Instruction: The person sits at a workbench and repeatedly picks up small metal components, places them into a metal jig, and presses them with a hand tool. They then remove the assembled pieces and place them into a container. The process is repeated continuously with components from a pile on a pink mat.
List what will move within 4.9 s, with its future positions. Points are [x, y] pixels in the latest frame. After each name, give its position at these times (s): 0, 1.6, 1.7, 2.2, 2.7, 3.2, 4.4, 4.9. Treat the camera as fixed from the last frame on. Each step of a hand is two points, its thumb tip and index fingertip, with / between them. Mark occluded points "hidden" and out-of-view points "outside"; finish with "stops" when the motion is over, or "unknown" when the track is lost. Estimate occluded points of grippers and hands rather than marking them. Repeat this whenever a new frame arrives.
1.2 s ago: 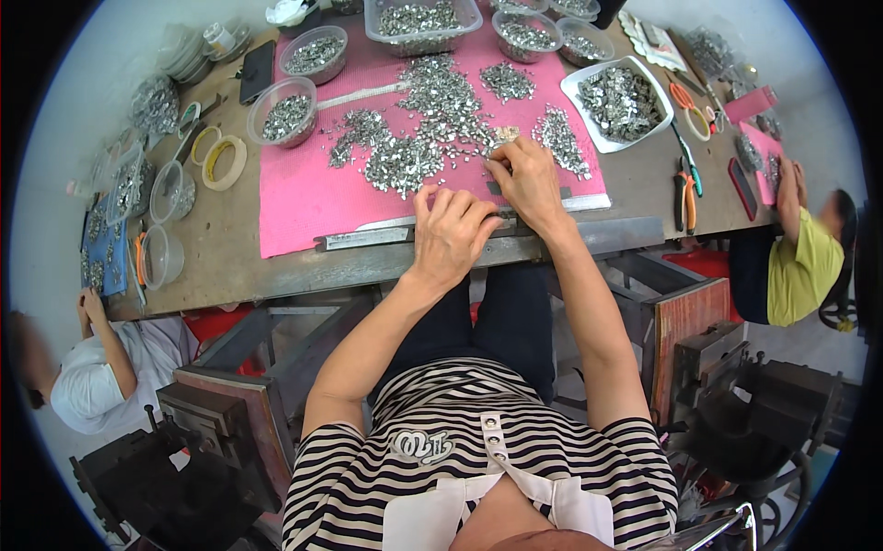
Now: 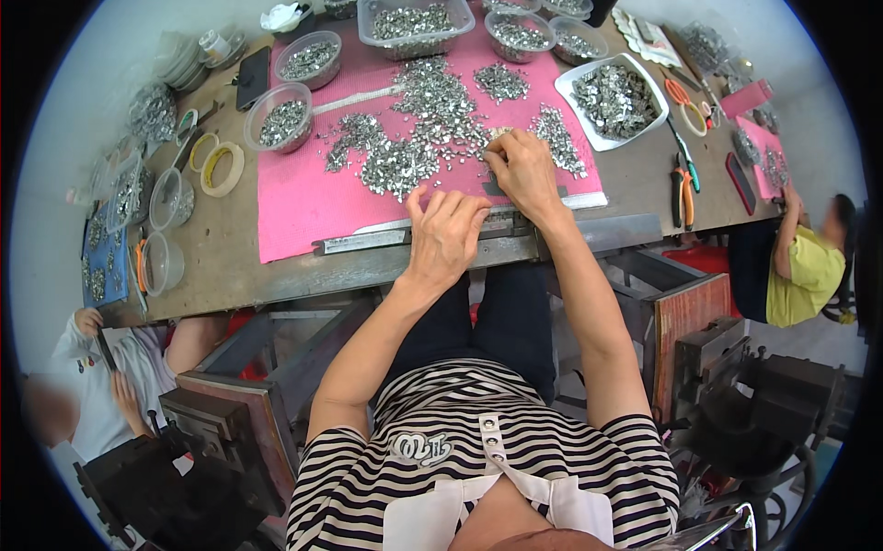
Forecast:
long silver metal jig strip: [373, 240] [364, 242] [428, 236] [475, 220] [482, 230] [458, 240] [465, 228] [463, 227]
left hand: [481, 209]/[483, 205] [354, 265]/[336, 239] [428, 256]/[425, 228] [463, 233]/[469, 209] [476, 245]/[480, 220] [436, 97]/[438, 85] [453, 193]/[455, 187] [454, 193]/[451, 191]
right hand: [487, 155]/[491, 151] [495, 209]/[501, 189] [508, 205]/[516, 184] [526, 228]/[521, 219] [542, 183]/[539, 177] [525, 90]/[528, 89] [511, 229]/[510, 221] [485, 193]/[488, 187]

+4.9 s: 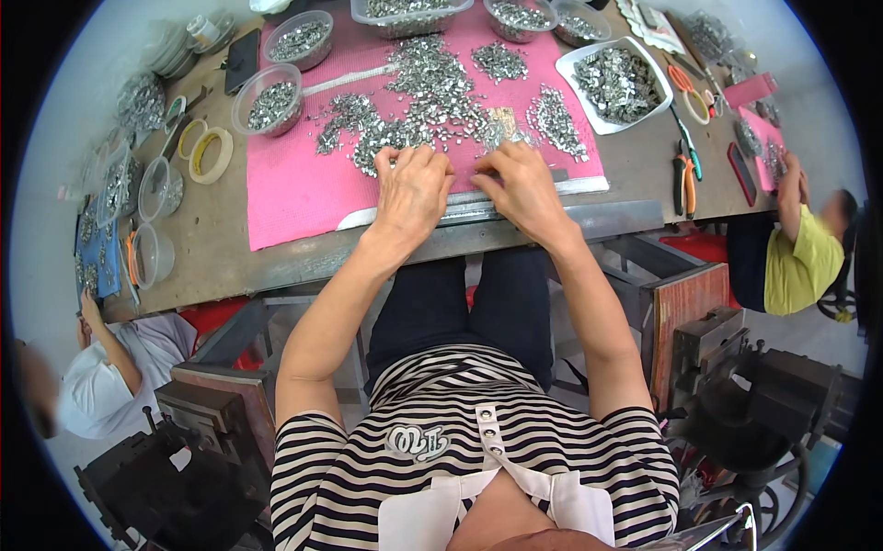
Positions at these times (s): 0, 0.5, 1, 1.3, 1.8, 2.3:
long silver metal jig strip: [459, 211] [470, 213] [478, 213] [494, 211] [478, 213] [474, 214]
left hand: [449, 175]/[446, 173] [465, 194]/[467, 189] [480, 207]/[481, 200] [484, 211]/[485, 205] [473, 226]/[479, 194] [470, 225]/[475, 191]
right hand: [482, 175]/[485, 169] [501, 206]/[505, 203] [497, 209]/[503, 201] [495, 174]/[498, 168] [488, 171]/[495, 171] [492, 210]/[498, 204]

